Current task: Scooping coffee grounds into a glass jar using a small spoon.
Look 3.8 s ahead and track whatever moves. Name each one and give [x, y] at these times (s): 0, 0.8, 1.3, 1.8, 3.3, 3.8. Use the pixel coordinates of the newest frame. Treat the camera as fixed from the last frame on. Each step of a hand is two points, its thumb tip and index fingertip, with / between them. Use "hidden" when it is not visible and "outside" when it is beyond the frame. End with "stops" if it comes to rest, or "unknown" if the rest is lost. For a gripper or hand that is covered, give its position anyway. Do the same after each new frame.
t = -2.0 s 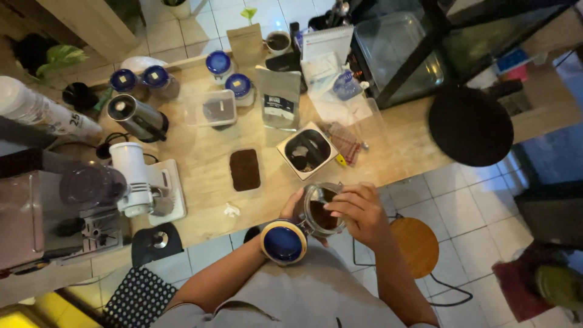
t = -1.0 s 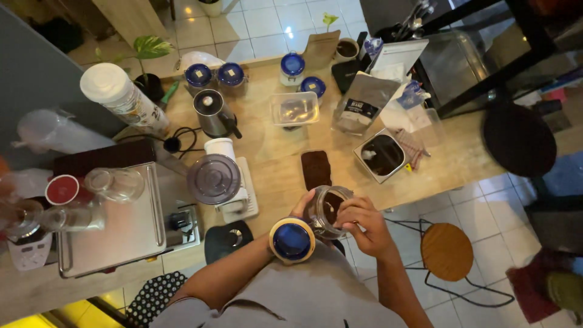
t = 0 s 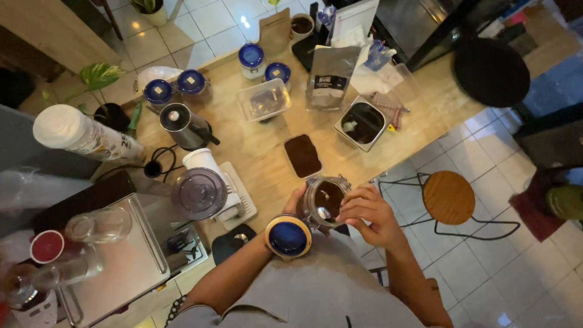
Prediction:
glass jar of coffee grounds: [324, 200] [320, 207] [322, 201] [324, 199] [284, 185] [277, 180]
blue jar lid with tan seal: [288, 237] [284, 245] [287, 239] [292, 238] [264, 227] [260, 224]
round metal measuring scoop: [328, 216] [330, 220] [345, 193] [343, 210] [323, 151] [306, 153]
left hand: [301, 179]/[327, 184] [297, 188]/[320, 192] [297, 183]/[320, 187] [301, 185]/[327, 185] [260, 172]/[286, 171] [250, 175]/[277, 165]
right hand: [344, 223]/[338, 221] [348, 226]/[342, 226] [351, 210]/[348, 203] [352, 211]/[349, 212] [339, 145]/[333, 147] [308, 163]/[305, 158]

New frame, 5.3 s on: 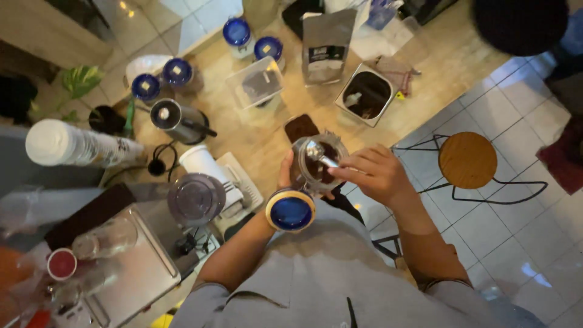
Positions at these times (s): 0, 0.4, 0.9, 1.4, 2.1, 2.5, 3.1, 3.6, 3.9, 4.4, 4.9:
glass jar of coffee grounds: [318, 162] [308, 164] [307, 155] [306, 157] [303, 155] [286, 153] [278, 162] [281, 162] [296, 158] [295, 164] [304, 169]
blue jar lid with tan seal: [291, 211] [278, 208] [277, 200] [280, 204] [284, 203] [274, 202] [267, 210] [269, 209] [280, 208] [279, 212] [276, 208]
round metal measuring scoop: [322, 157] [324, 156] [324, 164] [312, 174] [324, 141] [346, 120] [317, 136] [338, 120] [351, 137] [301, 154] [311, 161]
left hand: [285, 152]/[316, 150] [279, 145]/[308, 147] [279, 137]/[306, 138] [276, 141]/[299, 143] [269, 146]/[299, 141] [268, 157]/[273, 140] [250, 161]/[272, 146] [246, 155]/[272, 144] [259, 156]/[278, 148] [268, 157]/[284, 154] [294, 150]/[293, 157]
right hand: [338, 173]/[333, 171] [330, 165]/[325, 162] [331, 172]/[333, 170] [319, 169]/[318, 173] [350, 126]/[339, 132] [370, 114]/[361, 117] [325, 151]/[319, 144] [351, 132]/[346, 128] [382, 153]/[373, 145] [309, 175]/[316, 146] [300, 195]/[316, 146]

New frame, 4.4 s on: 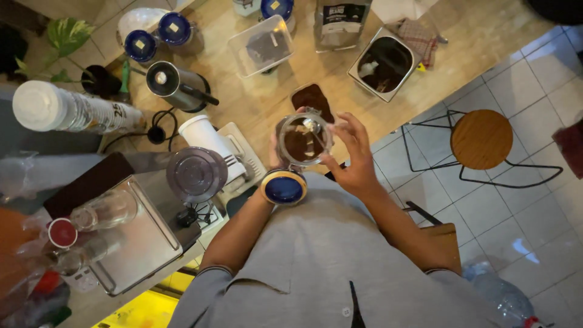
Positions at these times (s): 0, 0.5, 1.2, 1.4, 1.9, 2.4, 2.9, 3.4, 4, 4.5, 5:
glass jar of coffee grounds: [302, 139] [312, 145] [348, 143] [360, 141] [368, 123] [371, 106] [371, 106] [371, 98] [377, 96] [385, 94] [371, 103]
blue jar lid with tan seal: [283, 188] [281, 184] [309, 165] [323, 159] [338, 143] [345, 126] [348, 121] [350, 116] stops
round metal measuring scoop: [310, 130] [320, 139] [356, 141] [366, 139] [373, 116] [398, 89] [398, 89] [398, 89] [398, 89] [387, 96] [379, 101]
small metal teaspoon: [438, 36] [438, 36] [438, 36] [438, 36] [438, 36] [438, 36] [434, 35] [439, 33] [486, 47] [460, 68] [436, 87]
left hand: [274, 130]/[291, 128] [303, 125]/[301, 132] [317, 134]/[322, 149] [305, 135]/[317, 143] [344, 157]/[330, 133] [336, 128]/[333, 119] [370, 118]/[358, 103] [388, 112]/[361, 81] [390, 111]/[370, 82] [397, 97]/[391, 89] [367, 109]/[362, 109]
right hand: [318, 155]/[328, 125] [306, 173]/[326, 123] [333, 156]/[358, 130] [342, 153]/[369, 129] [355, 136]/[377, 108] [399, 111]/[391, 96] [430, 47]/[433, 46] [443, 40]/[440, 42] [497, 47]/[493, 53] [441, 72]/[438, 74] [409, 103]/[405, 95]

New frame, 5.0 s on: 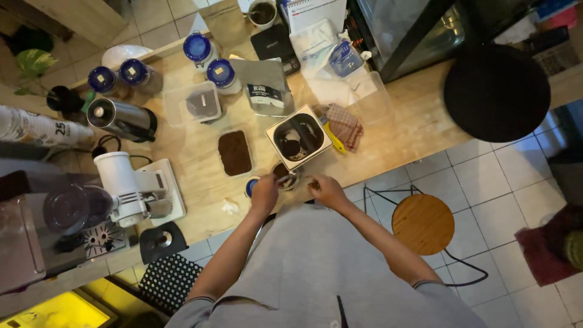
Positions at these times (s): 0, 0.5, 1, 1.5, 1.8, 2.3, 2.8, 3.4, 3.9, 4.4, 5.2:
glass jar of coffee grounds: [286, 177] [284, 172] [289, 171] [294, 172] [295, 172] [293, 172] [293, 174] [292, 174] [289, 176] [279, 183] [207, 207]
round metal measuring scoop: [284, 179] [291, 180] [298, 179] [322, 160] [321, 138] [315, 128] [317, 138] [331, 134] [322, 138] stops
small metal teaspoon: [314, 185] [323, 178] [332, 172] [342, 165] [340, 133] [335, 134] [339, 132] [354, 126] [362, 173] [331, 188] [253, 216]
left hand: [279, 182]/[276, 181] [293, 181]/[293, 176] [294, 191]/[274, 164] [297, 191]/[281, 161] [290, 191]/[281, 162] [287, 191]/[279, 164] [285, 191]/[279, 165] [285, 191]/[279, 165] [287, 199]/[277, 165] [280, 202]/[275, 167] [216, 233]/[207, 189]
right hand: [307, 189]/[309, 180] [296, 191]/[295, 179] [308, 192]/[302, 189] [333, 159]/[336, 160] [332, 133]/[333, 130] [325, 134]/[327, 128] [340, 135]/[330, 127] [343, 125]/[351, 120] [372, 158]/[364, 158] [332, 190]/[329, 190] [281, 219]/[276, 215]

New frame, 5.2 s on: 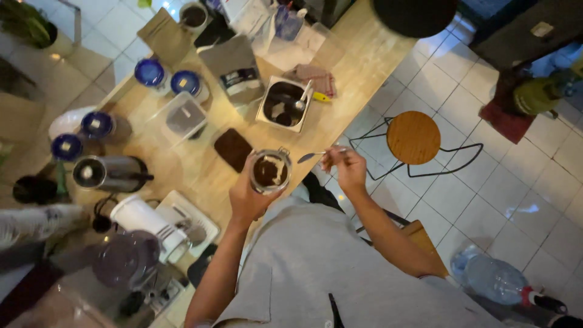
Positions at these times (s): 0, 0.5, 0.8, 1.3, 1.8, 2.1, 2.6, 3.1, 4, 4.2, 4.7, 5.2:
glass jar of coffee grounds: [270, 171] [234, 204] [216, 218] [223, 207] [251, 168] [257, 152] [243, 144] [222, 147] [199, 156] [198, 155] [204, 151] [233, 160]
small metal teaspoon: [314, 155] [239, 199] [213, 212] [224, 207] [259, 162] [264, 144] [253, 155] [237, 136] [234, 128] [229, 118] [235, 95] [236, 152]
left hand: [291, 188]/[261, 153] [256, 219]/[211, 194] [238, 228]/[192, 208] [241, 217]/[199, 196] [266, 183]/[229, 156] [272, 170]/[235, 139] [260, 155]/[220, 137] [243, 162]/[200, 144] [220, 158]/[180, 156] [217, 156]/[178, 155] [227, 152]/[178, 144] [256, 170]/[212, 150]
right hand: [334, 150]/[327, 150] [256, 208]/[248, 205] [224, 219]/[211, 215] [245, 216]/[235, 214] [277, 170]/[265, 170] [281, 152]/[274, 149] [261, 151]/[257, 153] [241, 125]/[236, 130] [244, 129]/[237, 132] [246, 116]/[236, 118] [256, 87]/[245, 91] [248, 144]/[239, 148]

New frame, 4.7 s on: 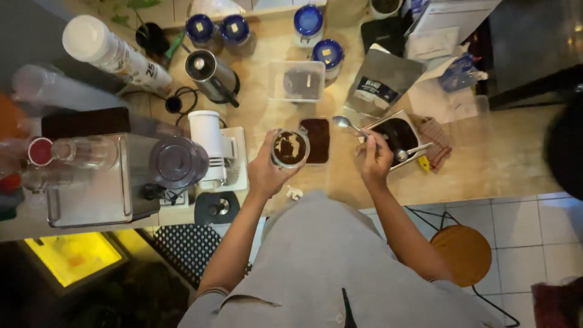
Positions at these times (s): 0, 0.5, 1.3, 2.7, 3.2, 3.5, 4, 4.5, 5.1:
glass jar of coffee grounds: [290, 148] [305, 178] [319, 187] [327, 186] [327, 177] [319, 170] [298, 151] [270, 131] [275, 133]
small metal teaspoon: [351, 127] [315, 180] [322, 202] [341, 193] [333, 193] [333, 185] [326, 149] [323, 138] [323, 138]
left hand: [305, 163]/[276, 125] [314, 198]/[298, 160] [326, 206]/[310, 167] [324, 209]/[321, 166] [329, 197]/[319, 159] [326, 191]/[308, 153] [306, 170]/[284, 135] [287, 142]/[257, 118] [288, 147]/[258, 127]
right hand: [373, 136]/[362, 130] [330, 183]/[320, 179] [339, 209]/[326, 211] [355, 200]/[343, 194] [341, 200]/[336, 196] [343, 180]/[332, 183] [351, 144]/[343, 146] [336, 139]/[330, 145] [330, 152]/[325, 146]

